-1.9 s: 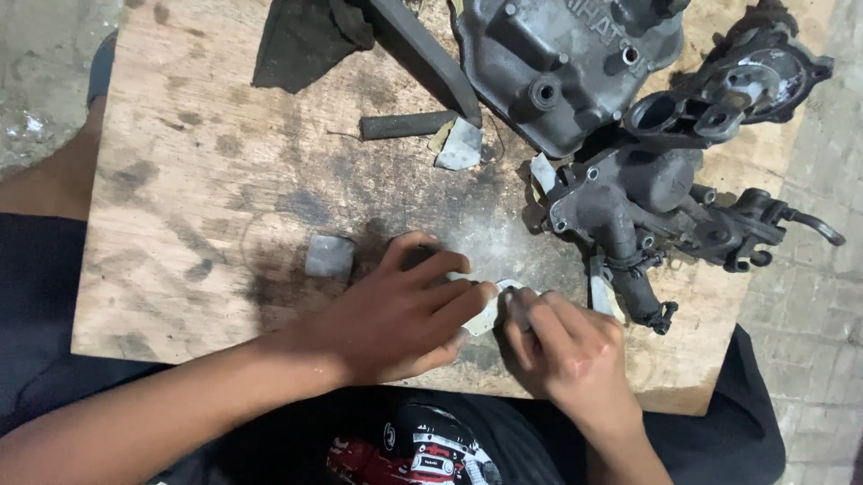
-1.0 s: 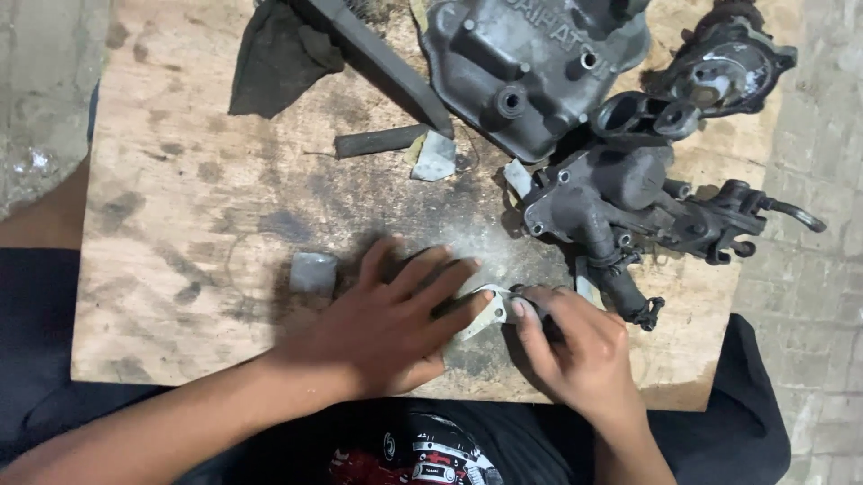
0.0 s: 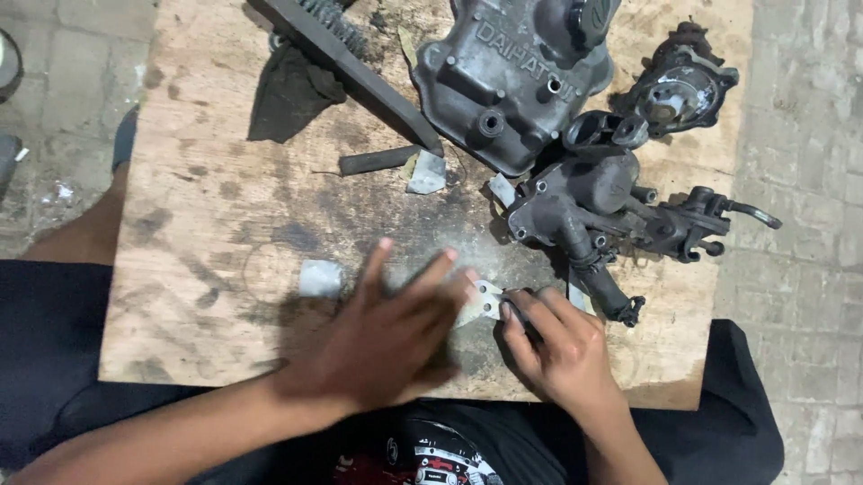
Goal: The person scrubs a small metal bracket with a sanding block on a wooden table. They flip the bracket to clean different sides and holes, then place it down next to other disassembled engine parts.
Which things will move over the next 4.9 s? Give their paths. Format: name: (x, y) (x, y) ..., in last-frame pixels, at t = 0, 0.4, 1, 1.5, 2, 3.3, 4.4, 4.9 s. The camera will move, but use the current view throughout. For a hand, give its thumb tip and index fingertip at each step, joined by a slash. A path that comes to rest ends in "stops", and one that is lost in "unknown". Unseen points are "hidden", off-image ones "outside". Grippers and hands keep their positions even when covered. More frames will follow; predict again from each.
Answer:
small angled metal bracket with holes: (479, 303) (481, 295) (469, 305) (465, 273) (467, 275) stops
small hand scraper with grey blade: (518, 313) (520, 307) (519, 309) (494, 316) (474, 304) (479, 297) (468, 309) (474, 304)
left hand: (459, 376)/(459, 299) (471, 404)/(478, 311) (409, 342)/(409, 328) (444, 330)/(422, 315) (451, 332)/(442, 270) (452, 345)/(433, 276) (447, 346)/(433, 277) (450, 351)/(430, 291)
right hand: (509, 317)/(508, 301) (512, 312)/(512, 295) (513, 306)/(511, 290) (492, 312)/(494, 302) (487, 308)/(477, 291) (486, 301)/(480, 288) (475, 318)/(471, 329) (477, 308)/(476, 324)

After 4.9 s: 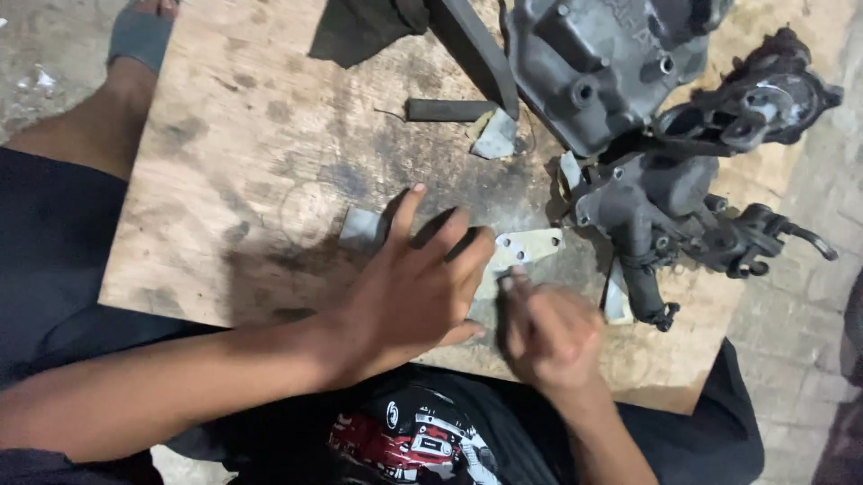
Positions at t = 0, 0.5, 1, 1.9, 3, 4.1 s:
small hand scraper with grey blade: (514, 282) (521, 270) (516, 273) (495, 286) (499, 283) (505, 288)
left hand: (475, 325)/(464, 261) (477, 327)/(468, 258) (481, 328)/(474, 257) (467, 333)/(479, 245) stops
right hand: (515, 286)/(514, 303) (531, 282)/(526, 263) (522, 287)/(517, 275) (504, 301)/(500, 285) (505, 294)/(501, 284) (511, 292)/(511, 289)

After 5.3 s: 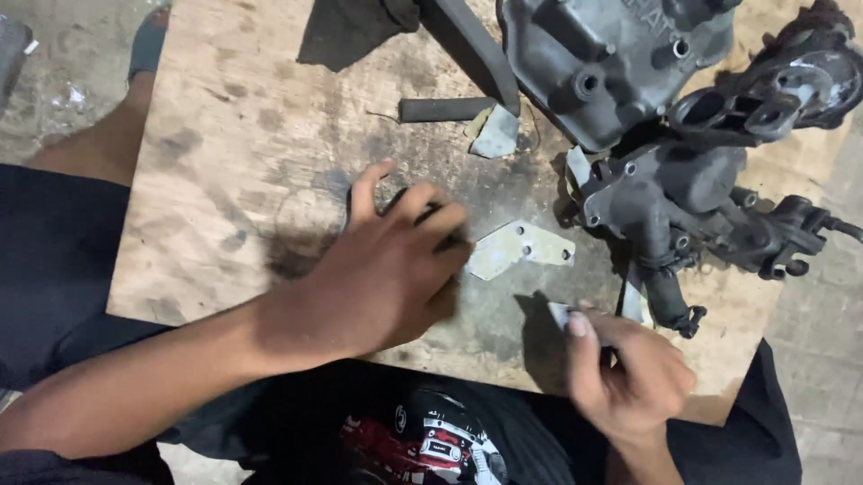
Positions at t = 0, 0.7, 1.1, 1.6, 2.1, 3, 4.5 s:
small angled metal bracket with holes: (515, 247) (511, 282) (518, 293) (510, 288) (509, 286) stops
small hand scraper with grey blade: (566, 321) (563, 303) (565, 300) (558, 316) (556, 312) (554, 312) (528, 289)
left hand: (459, 299)/(454, 275) (445, 302)/(441, 262) (457, 268)/(459, 242) (449, 269)/(461, 251) (481, 266)/(470, 244) (487, 277)/(469, 235) (447, 312)/(455, 295)
right hand: (582, 316)/(586, 320) (575, 298)/(580, 296) (572, 295)/(573, 291) (536, 309)/(548, 289) (528, 304)/(546, 284) (525, 305)/(543, 283) (536, 294)/(534, 297)

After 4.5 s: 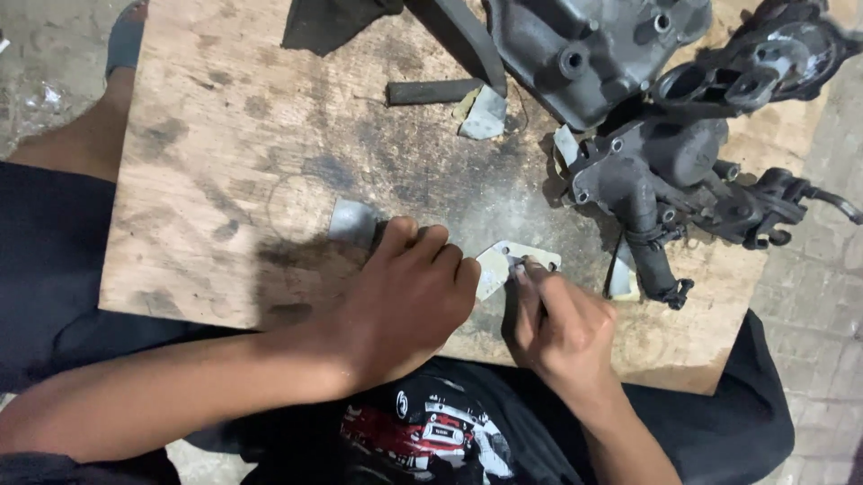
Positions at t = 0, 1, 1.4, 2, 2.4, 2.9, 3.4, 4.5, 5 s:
small hand scraper with grey blade: (522, 271) (522, 266) (518, 266) (503, 280) (513, 275) (499, 283) (513, 275) (503, 284) (537, 280)
left hand: (444, 297)/(451, 279) (443, 302)/(447, 283) (441, 302)/(447, 281) (439, 299)/(443, 285) (442, 307)/(443, 285) (442, 305)/(448, 284) (442, 305)/(446, 282) (442, 305)/(443, 287) (477, 299)/(451, 280)
right hand: (530, 276)/(528, 279) (535, 282)/(529, 260) (528, 280)/(526, 271) (516, 293)/(505, 282) (522, 289)/(519, 275) (508, 298)/(504, 286) (528, 287)/(518, 273) (512, 300)/(511, 291) (534, 307)/(538, 282)

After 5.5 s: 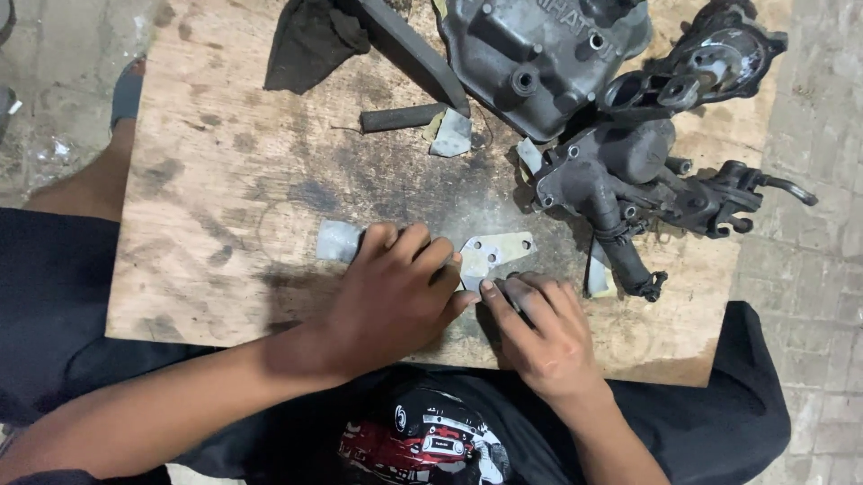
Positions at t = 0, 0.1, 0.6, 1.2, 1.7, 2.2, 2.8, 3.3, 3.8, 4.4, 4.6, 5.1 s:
small hand scraper with grey blade: (500, 290) (500, 286) (497, 281) (497, 283) (497, 281) (496, 280) (499, 287) (499, 287) (500, 272) (499, 277) (504, 286) (503, 277)
left hand: (469, 294)/(445, 278) (466, 292)/(445, 280) (444, 296)/(453, 277) (450, 296)/(456, 280) (464, 286)/(459, 267) (446, 300)/(458, 275) (470, 290)/(459, 274) (472, 282)/(456, 275) (469, 283)/(464, 276) (474, 284)/(457, 286) stops

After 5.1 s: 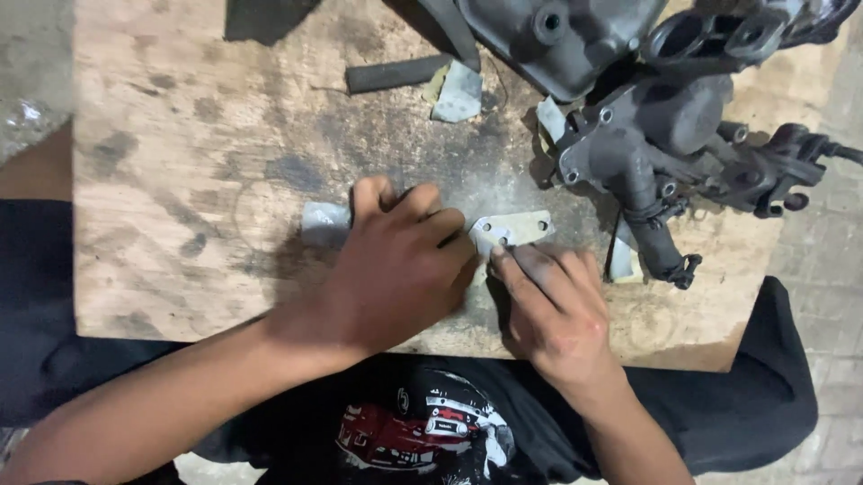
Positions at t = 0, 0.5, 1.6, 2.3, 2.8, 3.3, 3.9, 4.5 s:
small hand scraper with grey blade: (508, 253) (508, 250) (505, 236) (504, 239) (504, 249) (507, 249) (506, 234) (501, 233)
left hand: (477, 255)/(456, 261) (477, 267)/(460, 262) (467, 252)/(455, 250) (464, 256)/(454, 253) (458, 265)/(447, 262) (474, 252)/(450, 255) stops
right hand: (506, 278)/(495, 246) (499, 273)/(496, 245) (507, 266)/(495, 232) (499, 273)/(494, 235) (509, 288)/(494, 248) (510, 280)/(497, 245) (500, 264)/(496, 231) (495, 261)/(492, 231)

